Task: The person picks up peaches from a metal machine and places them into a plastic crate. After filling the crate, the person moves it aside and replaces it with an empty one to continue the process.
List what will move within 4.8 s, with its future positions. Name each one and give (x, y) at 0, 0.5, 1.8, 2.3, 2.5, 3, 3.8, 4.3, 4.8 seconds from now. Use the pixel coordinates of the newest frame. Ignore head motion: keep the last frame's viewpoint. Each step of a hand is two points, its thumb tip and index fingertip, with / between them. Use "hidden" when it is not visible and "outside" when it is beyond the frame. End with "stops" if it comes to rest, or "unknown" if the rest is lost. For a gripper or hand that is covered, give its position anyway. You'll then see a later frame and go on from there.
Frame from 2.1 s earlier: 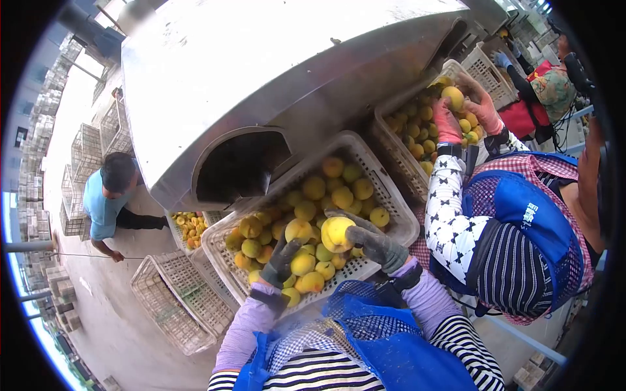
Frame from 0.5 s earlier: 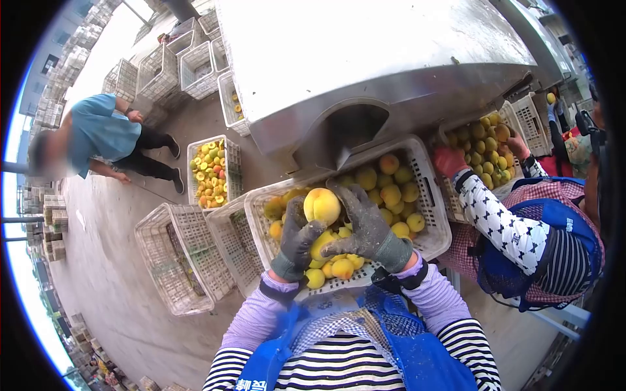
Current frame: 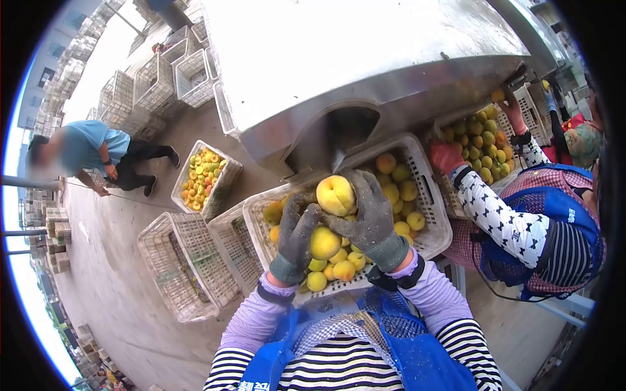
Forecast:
yellow peach: (324, 242) (302, 223) hidden hidden hidden hidden hidden hidden hidden
yellow peach with red blush: hidden hidden hidden hidden hidden hidden (361, 203) (333, 153) hidden
left hand: (320, 217)/(317, 196) (306, 213)/(305, 193) (300, 214)/(300, 203) (330, 206)/(333, 200) (333, 199)/(339, 186) (316, 195)/(315, 179) (347, 203)/(348, 191) (310, 201)/(311, 186) (317, 210)/(317, 202)
right hand: (322, 214)/(345, 167) (306, 166)/(323, 131) (371, 169)/(376, 151) (357, 199)/(360, 167) (356, 223)/(369, 179) (318, 153)/(334, 124) (365, 215)/(362, 182) (326, 166)/(343, 137) (385, 179)/(384, 169)

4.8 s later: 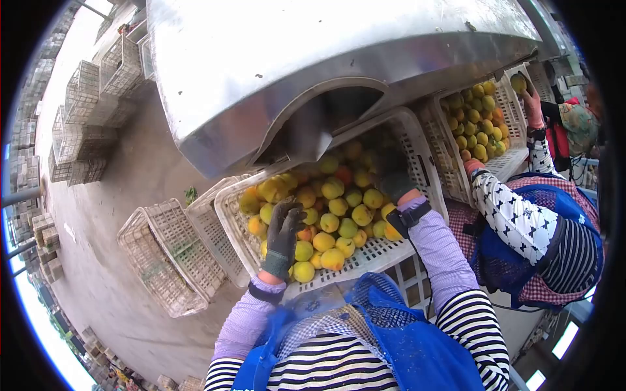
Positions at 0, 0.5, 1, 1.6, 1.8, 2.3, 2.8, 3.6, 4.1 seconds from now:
yellow peach with red blush: hidden (375, 193) (335, 216) hidden hidden hidden hidden hidden hidden
greenish yellow peach: hidden hidden (306, 240) (290, 217) (309, 183) hidden hidden hidden hidden
yellow peach with red blush: hidden hidden hidden hidden hidden (340, 176) (345, 176) (332, 248) (300, 147)
greenish yellow peach: hidden hidden hidden hidden hidden hidden hidden (300, 218) (276, 230)
left hand: (294, 212)/(295, 199) (342, 195)/(344, 190) (310, 236)/(308, 206) (262, 213)/(288, 195) (263, 216)/(279, 196) (326, 205)/(319, 187) (336, 201)/(331, 182) (306, 233)/(293, 207) (264, 238)/(275, 214)
right hand: (373, 164)/(373, 151) (372, 201)/(374, 174) (323, 237)/(351, 188) (293, 233)/(305, 177) (298, 206)/(317, 161) (350, 171)/(353, 166) (345, 187)/(348, 170) (329, 278)/(335, 206) (292, 160)/(312, 121)

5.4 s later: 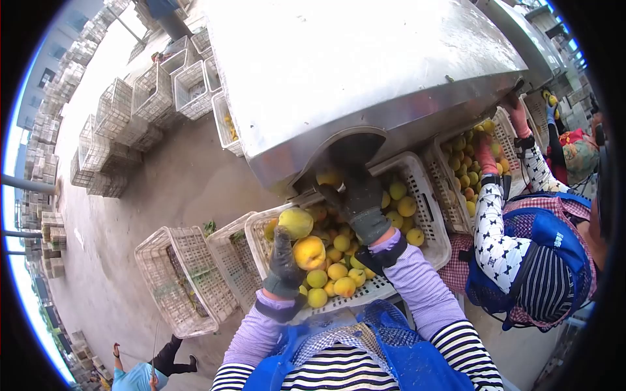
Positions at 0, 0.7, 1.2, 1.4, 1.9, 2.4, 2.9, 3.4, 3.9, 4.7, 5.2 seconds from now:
greenish yellow peach: (295, 223) (328, 224) (325, 194) hidden hidden hidden hidden hidden hidden hidden hidden
golden yellow peach: (309, 252) (319, 255) (321, 238) (312, 239) (329, 231) hidden hidden hidden hidden hidden hidden
yellow peach with red blush: hidden hidden hidden hidden hidden hidden hidden (343, 240) (353, 259) hidden hidden
golden yellow peach: hidden hidden hidden hidden hidden hidden hidden hidden (328, 275) (313, 237) (357, 229)
greenish yellow peach: hidden hidden hidden hidden hidden hidden hidden hidden (333, 298) (312, 276) (339, 284)
left hand: (281, 229)/(310, 214) (309, 234)/(315, 220) (311, 212)/(313, 195) (304, 219)/(307, 202) (310, 232)/(318, 215) (284, 246)/(267, 234) (308, 248)/(288, 233) (312, 242)/(291, 237) (326, 277)/(332, 261) (306, 247)/(319, 226) (325, 257)/(337, 240)
right hand: (323, 191)/(336, 168) (334, 245)/(331, 204) (325, 213)/(336, 180) (317, 176)/(330, 158) (320, 251)/(340, 214) (316, 175)/(330, 155) (291, 231)/(305, 210) (357, 249)/(341, 235) (346, 281)/(365, 237) (329, 225)/(342, 181) (346, 247)/(367, 208)

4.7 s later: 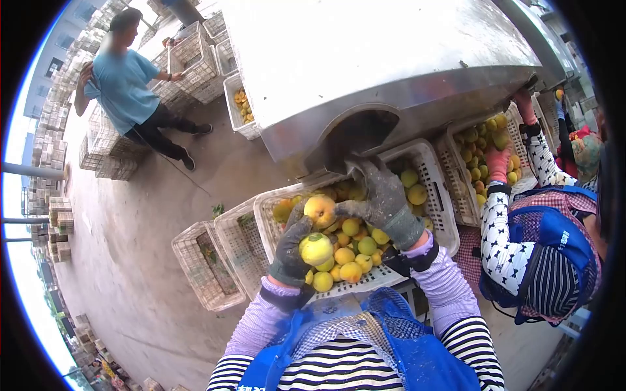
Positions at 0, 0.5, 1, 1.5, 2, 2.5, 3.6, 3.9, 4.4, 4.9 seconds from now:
golden yellow peach: (319, 210) (362, 205) hidden hidden hidden hidden hidden hidden hidden hidden
greenish yellow peach: (316, 248) (342, 259) (322, 242) (359, 196) hidden hidden hidden hidden hidden hidden
yellow peach: hidden hidden hidden hidden hidden (374, 257) (344, 150) hidden hidden hidden
orange-yellow peach: hidden hidden hidden hidden hidden (351, 256) (331, 229) (353, 240) hidden hidden
left hand: (311, 219)/(325, 201) (330, 230)/(342, 215) (320, 225)/(328, 204) (329, 197)/(353, 192) (329, 238)/(311, 225) (351, 249)/(346, 239) (307, 227)/(326, 216) (329, 236)/(332, 228) (297, 222)/(291, 216) (322, 215)/(311, 207)
right hand: (335, 199)/(348, 158) (350, 222)/(372, 185) (329, 244)/(343, 190) (353, 214)/(373, 174) (357, 243)/(361, 224) (376, 267)/(368, 245) (335, 185)/(356, 153) (341, 262)/(357, 214) (339, 143)/(361, 119) (331, 219)/(331, 201)

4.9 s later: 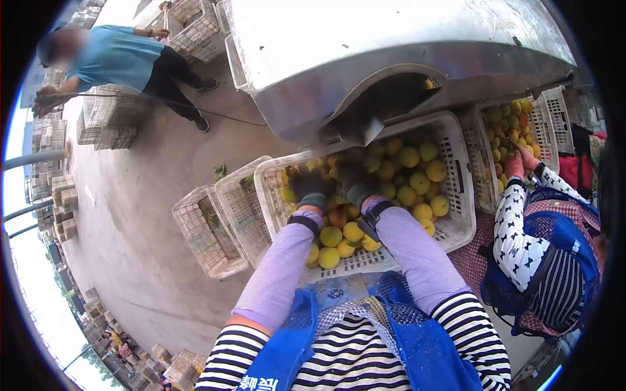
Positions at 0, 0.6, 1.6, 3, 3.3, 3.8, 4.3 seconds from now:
yellow peach: hidden hidden hidden (373, 210) (377, 213) (370, 127) hidden
yellow peach: hidden hidden hidden (340, 205) (344, 195) (326, 190) (300, 215)
left hand: (327, 178)/(315, 169) (354, 197)/(357, 180) (332, 184)/(343, 165) (350, 205)/(344, 194) (351, 197)/(351, 187) (322, 187)/(342, 170) (259, 224)/(328, 182)
right hand: (336, 183)/(336, 164) (369, 216)/(380, 181) (342, 200)/(364, 154) (365, 222)/(373, 184) (361, 241)/(386, 186) (361, 144)/(385, 111) (354, 159)/(370, 110)

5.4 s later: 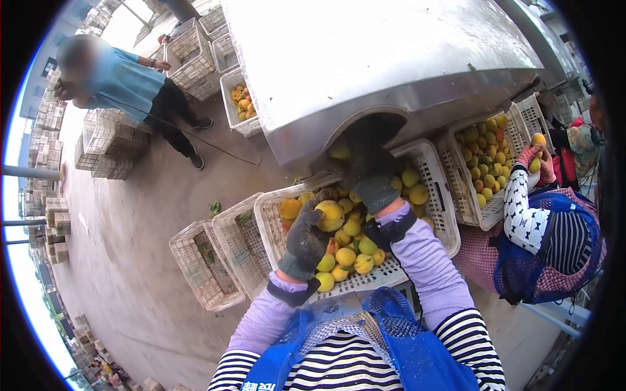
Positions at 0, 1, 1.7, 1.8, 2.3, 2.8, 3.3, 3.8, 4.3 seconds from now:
yellow peach with red blush: hidden hidden hidden hidden (355, 206) (367, 230) (352, 172) hidden hidden
greenish yellow peach: hidden hidden hidden hidden hidden (339, 213) (319, 205) (309, 214) (350, 187)
orange-yellow peach: hidden hidden hidden hidden hidden (344, 255) (331, 245) (315, 258) (334, 255)
left hand: (317, 206)/(333, 191) (301, 215)/(288, 211) (308, 201)/(284, 200) (311, 199)/(288, 198) (331, 192)/(310, 188) (323, 214)/(352, 206) (304, 208)/(338, 203) (291, 221)/(322, 212) (321, 216)/(341, 207)
right hand: (331, 162)/(351, 136) (340, 156)/(346, 143) (321, 203)/(327, 184) (322, 203)/(329, 186) (354, 217)/(356, 196) (357, 250)/(376, 204) (341, 191)/(366, 163) (326, 165)/(339, 140) (342, 205)/(356, 173)

